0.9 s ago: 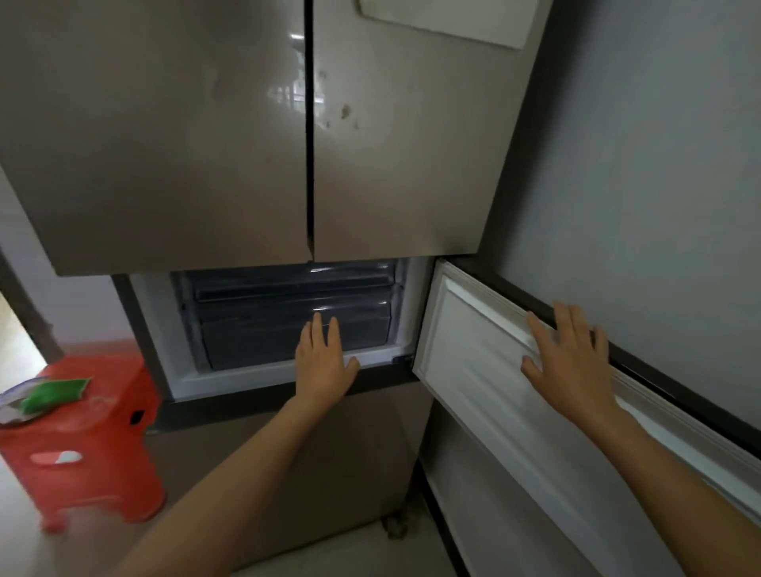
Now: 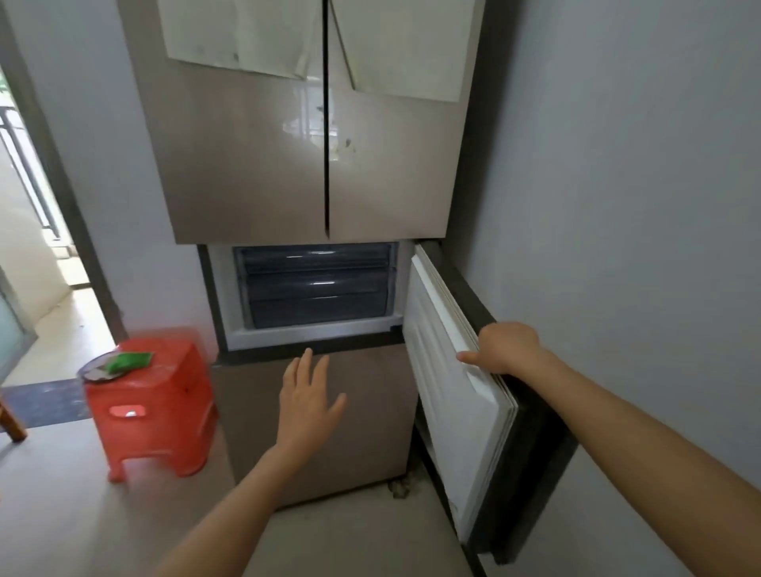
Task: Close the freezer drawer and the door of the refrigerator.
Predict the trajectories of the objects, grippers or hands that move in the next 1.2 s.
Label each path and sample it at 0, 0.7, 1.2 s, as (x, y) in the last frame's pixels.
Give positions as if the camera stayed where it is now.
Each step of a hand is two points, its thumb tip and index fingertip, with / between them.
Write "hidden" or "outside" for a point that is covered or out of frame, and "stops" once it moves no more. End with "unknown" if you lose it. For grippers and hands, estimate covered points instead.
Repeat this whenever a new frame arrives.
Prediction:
brown freezer door with white lining: (470, 393) (320, 355) (323, 316)
left hand: (343, 386)/(322, 349) (236, 344)/(229, 300) (244, 332)/(234, 290)
right hand: (456, 349)/(493, 353) (298, 295)/(306, 290) (276, 304)/(267, 274)

